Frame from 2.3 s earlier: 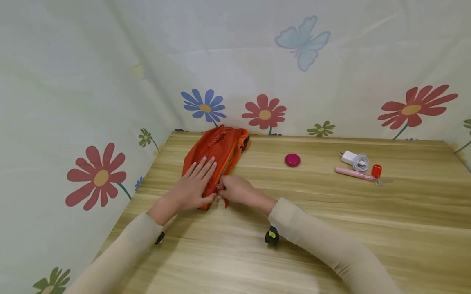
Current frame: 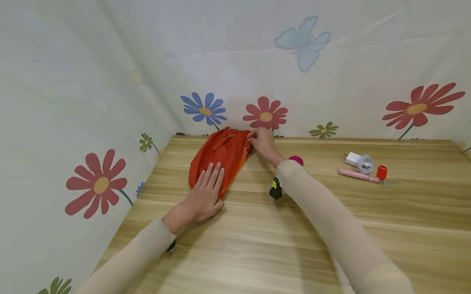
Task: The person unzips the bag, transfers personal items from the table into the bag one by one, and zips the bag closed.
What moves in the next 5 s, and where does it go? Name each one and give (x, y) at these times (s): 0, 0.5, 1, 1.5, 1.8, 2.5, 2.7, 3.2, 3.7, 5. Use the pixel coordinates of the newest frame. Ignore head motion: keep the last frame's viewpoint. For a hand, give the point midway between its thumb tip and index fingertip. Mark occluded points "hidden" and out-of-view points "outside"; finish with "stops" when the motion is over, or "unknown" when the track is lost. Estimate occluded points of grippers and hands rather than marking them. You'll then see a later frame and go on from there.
orange zippered waist bag: (219, 160) (222, 160) (223, 159) (223, 167) (221, 169) stops
left hand: (219, 183) (221, 186) (221, 186) (218, 162) (219, 153) (222, 151) (227, 144) (232, 140) stops
right hand: (245, 137) (249, 130) (248, 131) (246, 139) (234, 139) (238, 135) (239, 137) (243, 144) (242, 145) (238, 162)

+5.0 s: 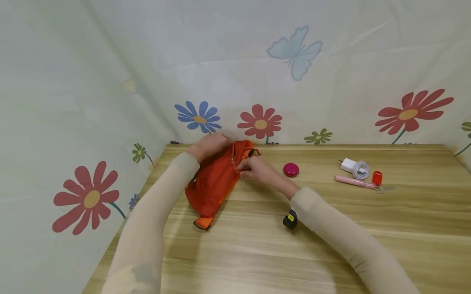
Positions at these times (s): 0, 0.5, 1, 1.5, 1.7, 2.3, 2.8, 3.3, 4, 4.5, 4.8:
left hand: (228, 147) (223, 155) (224, 159) (215, 167) (215, 169) (209, 180) (212, 176) (217, 175) (216, 173) (217, 171) (212, 162)
right hand: (233, 170) (232, 170) (226, 182) (226, 185) (224, 188) (218, 198) (218, 204) (213, 214) (246, 200) (286, 185) (311, 181)

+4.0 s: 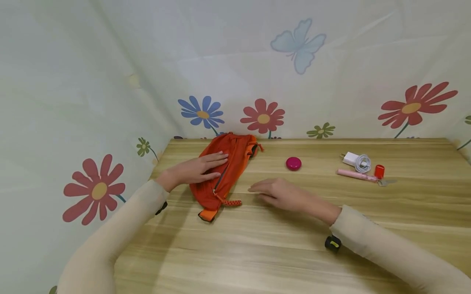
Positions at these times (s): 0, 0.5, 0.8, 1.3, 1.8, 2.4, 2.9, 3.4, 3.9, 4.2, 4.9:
white charger with coiled cable: (356, 162) (356, 162) (356, 162) (356, 162) (360, 159) (357, 157) (356, 157) (356, 157) (347, 151) (330, 155) (287, 158)
left hand: (220, 168) (220, 166) (216, 157) (217, 157) (219, 159) stops
right hand: (249, 194) (289, 179) (313, 175) (345, 170) (347, 162) (343, 161) (342, 160) (342, 159) (332, 154) (316, 157) (276, 161)

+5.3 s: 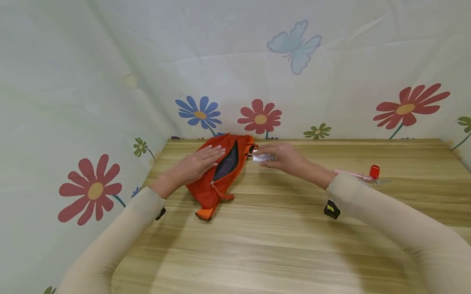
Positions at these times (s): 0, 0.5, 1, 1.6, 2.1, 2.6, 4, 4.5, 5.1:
white charger with coiled cable: (263, 157) (248, 159) (230, 168) (231, 166) (225, 165) stops
pink pen: (353, 175) (353, 175) (353, 175) (353, 175) (353, 175) (353, 175) (353, 175) (345, 169) (340, 162)
right hand: (253, 160) (241, 163) (228, 172) (234, 170) (226, 165) (225, 172) (343, 179) (339, 177) (338, 175)

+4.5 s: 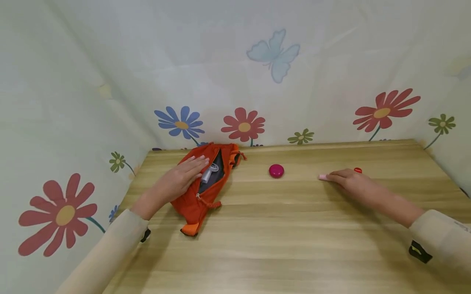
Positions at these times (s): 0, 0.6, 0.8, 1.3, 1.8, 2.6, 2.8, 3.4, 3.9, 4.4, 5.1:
pink pen: (329, 178) (326, 173) (322, 170) (307, 167) (276, 169) (234, 165) (227, 161) (222, 157) (219, 162) hidden hidden
right hand: (324, 181) (323, 179) (322, 176) (309, 174) (280, 174) (235, 168) (225, 165) (222, 155) (222, 161) (223, 169) (296, 159)

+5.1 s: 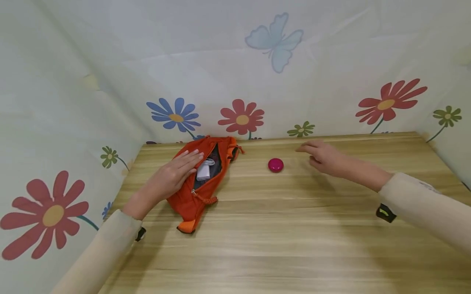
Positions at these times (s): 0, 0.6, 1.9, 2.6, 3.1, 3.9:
key with red fob: (358, 169) (358, 169) (361, 178) (369, 176) (364, 184) (360, 185)
right hand: (296, 154) (348, 171) (350, 176) (356, 179) (356, 187) (352, 181)

